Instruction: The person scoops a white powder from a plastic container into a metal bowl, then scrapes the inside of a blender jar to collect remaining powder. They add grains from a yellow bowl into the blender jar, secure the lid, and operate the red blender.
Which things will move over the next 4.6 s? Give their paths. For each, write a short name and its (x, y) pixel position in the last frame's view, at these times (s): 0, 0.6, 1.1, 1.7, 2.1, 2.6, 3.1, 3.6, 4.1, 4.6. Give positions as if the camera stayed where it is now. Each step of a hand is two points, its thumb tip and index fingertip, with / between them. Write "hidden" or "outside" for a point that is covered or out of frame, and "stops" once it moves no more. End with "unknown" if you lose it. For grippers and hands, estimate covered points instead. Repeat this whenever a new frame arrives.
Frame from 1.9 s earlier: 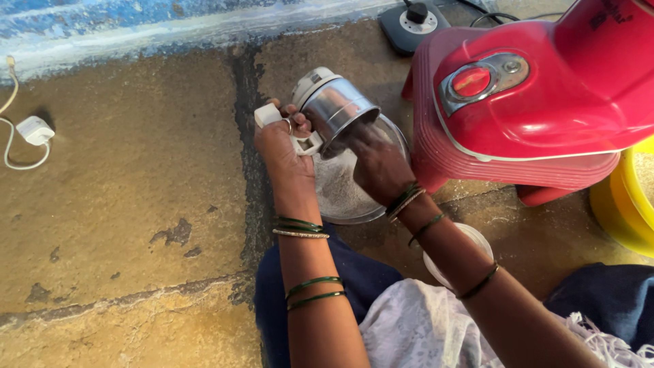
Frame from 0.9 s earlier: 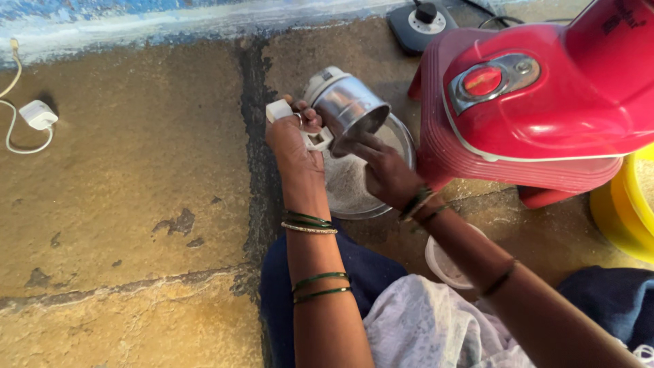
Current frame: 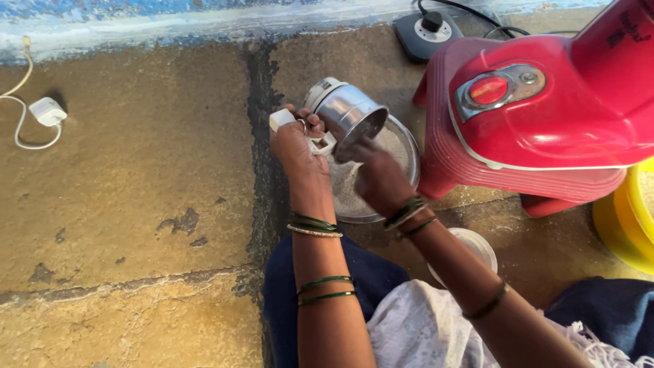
steel blender jar with white handle: (345, 119) (348, 125) (356, 128) (377, 148) (494, 221) (564, 242) (545, 253) (506, 253) (498, 244) (498, 244)
left hand: (304, 123)/(290, 105) (307, 124)/(296, 110) (310, 125)/(299, 111) (324, 149)/(330, 131) (412, 147)/(415, 160) (447, 240)/(442, 235) (411, 235)/(402, 231) (450, 205)/(443, 206) (461, 195)/(450, 202) (458, 200)/(456, 199)
right hand: (368, 168)/(345, 154) (374, 170)/(361, 158) (370, 169)/(346, 151) (412, 159)/(419, 189) (531, 231)/(516, 206) (595, 251)/(573, 238) (571, 254)/(542, 238) (548, 241)/(521, 230) (578, 235)/(555, 222) (649, 241)/(627, 227)

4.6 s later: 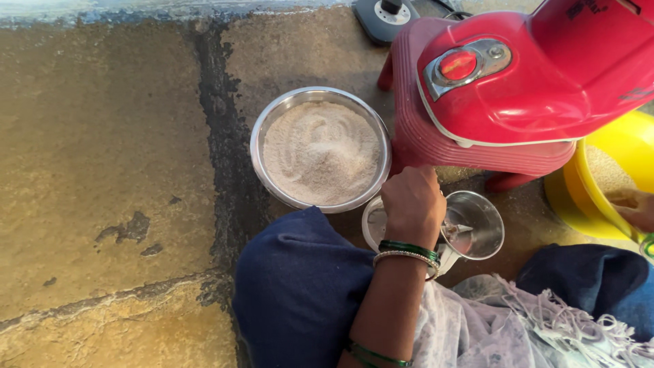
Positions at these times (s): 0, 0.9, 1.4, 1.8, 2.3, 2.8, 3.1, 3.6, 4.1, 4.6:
steel blender jar with white handle: (469, 226) (470, 224) (491, 216) (555, 196) (549, 200) (535, 196) (538, 201) (535, 203) (532, 203) (528, 208)
left hand: (427, 184)/(425, 183) (462, 244)/(439, 230) (490, 218)/(465, 212) (532, 204)/(509, 202) (529, 207)/(509, 208) (513, 199)/(501, 202) (515, 196)/(500, 206) (514, 194)/(496, 206) (502, 187)/(491, 209) (484, 185)/(482, 204)
right hand: (584, 213)/(566, 201) (567, 197)/(552, 188) (577, 201)/(560, 188) (584, 171)/(565, 168) (594, 171)/(577, 163) (608, 174)/(595, 165) (615, 172)/(605, 162) (622, 174)/(618, 165) (626, 173)/(625, 166) (635, 171)/(638, 166)

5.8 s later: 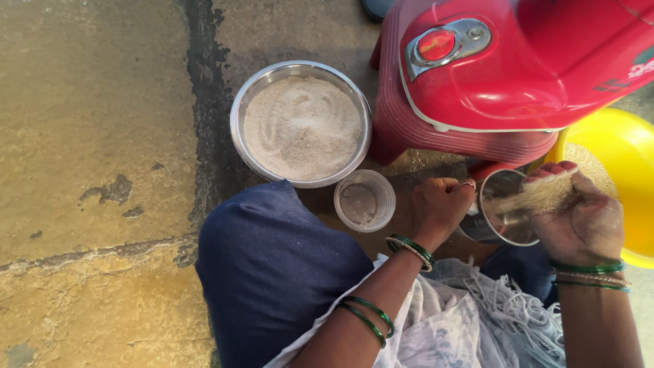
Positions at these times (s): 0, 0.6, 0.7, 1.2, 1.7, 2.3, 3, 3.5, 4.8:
right hand: (580, 170)/(573, 172) (580, 169)/(575, 179) (578, 169)/(573, 178) (576, 170)/(567, 183) (570, 178)/(567, 187) (620, 166)/(622, 168) (559, 168)/(552, 170) (558, 166)/(547, 169) (647, 170)/(641, 149)

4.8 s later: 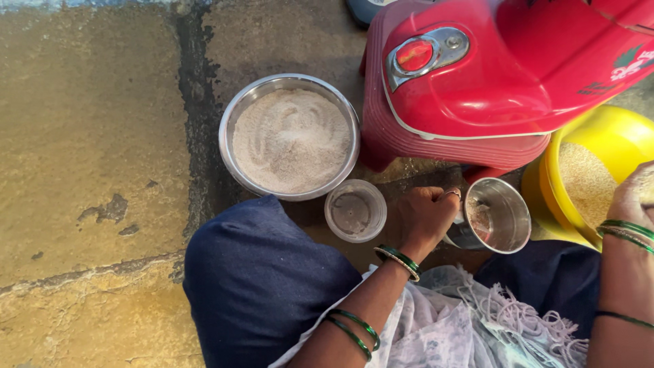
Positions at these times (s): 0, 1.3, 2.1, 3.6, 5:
steel blender jar with white handle: (492, 216) (493, 217) (489, 219) (488, 229) (479, 221)
left hand: (455, 189)/(445, 214) (457, 188)/(447, 212) (454, 187)/(445, 212) (450, 199)/(441, 220) (439, 200)/(433, 219)
right hand: outside/(651, 147) (594, 186)/(595, 193) (589, 188)/(586, 205) (607, 185)/(607, 190) (571, 172)/(571, 195)

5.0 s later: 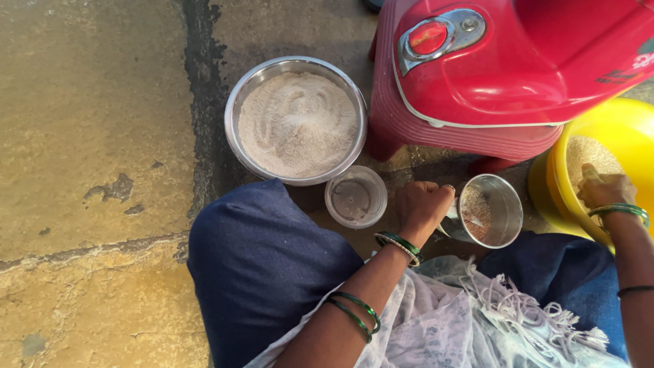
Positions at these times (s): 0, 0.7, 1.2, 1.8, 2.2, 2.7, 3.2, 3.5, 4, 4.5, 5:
steel blender jar with white handle: (485, 212) (484, 211) (484, 211) (481, 214) (478, 220) (477, 218) (484, 229) (483, 228) (484, 226) (479, 223) (476, 222)
right hand: (582, 165)/(580, 189) (600, 157)/(591, 184) (608, 156)/(598, 178) (642, 164)/(648, 188) (577, 160)/(571, 190) (541, 149)/(546, 182) (651, 158)/(638, 162) (606, 166)/(593, 176) (590, 166)/(586, 186) (578, 183)/(578, 171) (491, 194)/(494, 181)

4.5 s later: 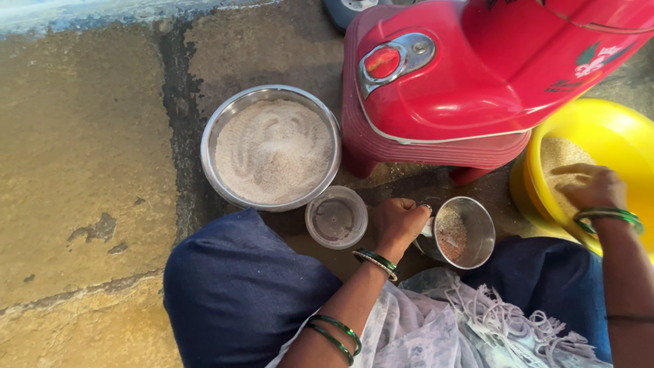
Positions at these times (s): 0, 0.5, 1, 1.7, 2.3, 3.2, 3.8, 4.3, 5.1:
steel blender jar with white handle: (460, 233) (456, 232) (446, 228) (438, 233) (432, 235) (425, 246) (424, 235) stops
translucent plastic jar lid: (336, 217) (336, 217) (336, 217) (328, 225) (406, 194) (440, 225) (422, 232) (417, 236) (426, 229)
left hand: (422, 208)/(415, 226) (418, 209)/(407, 217) (372, 195)/(367, 184) (366, 218)/(359, 191) (405, 232)/(401, 156) (442, 270)/(413, 183) (400, 252)/(385, 208) (402, 239)/(386, 208) (396, 233)/(391, 208)
right hand: (559, 185)/(559, 173) (467, 203)/(469, 190) (458, 206)/(464, 196) (449, 208)/(451, 198) (445, 208)/(443, 197) (438, 230)/(444, 183) (418, 243)/(425, 192) (415, 247)/(423, 195) (417, 176)/(432, 187)

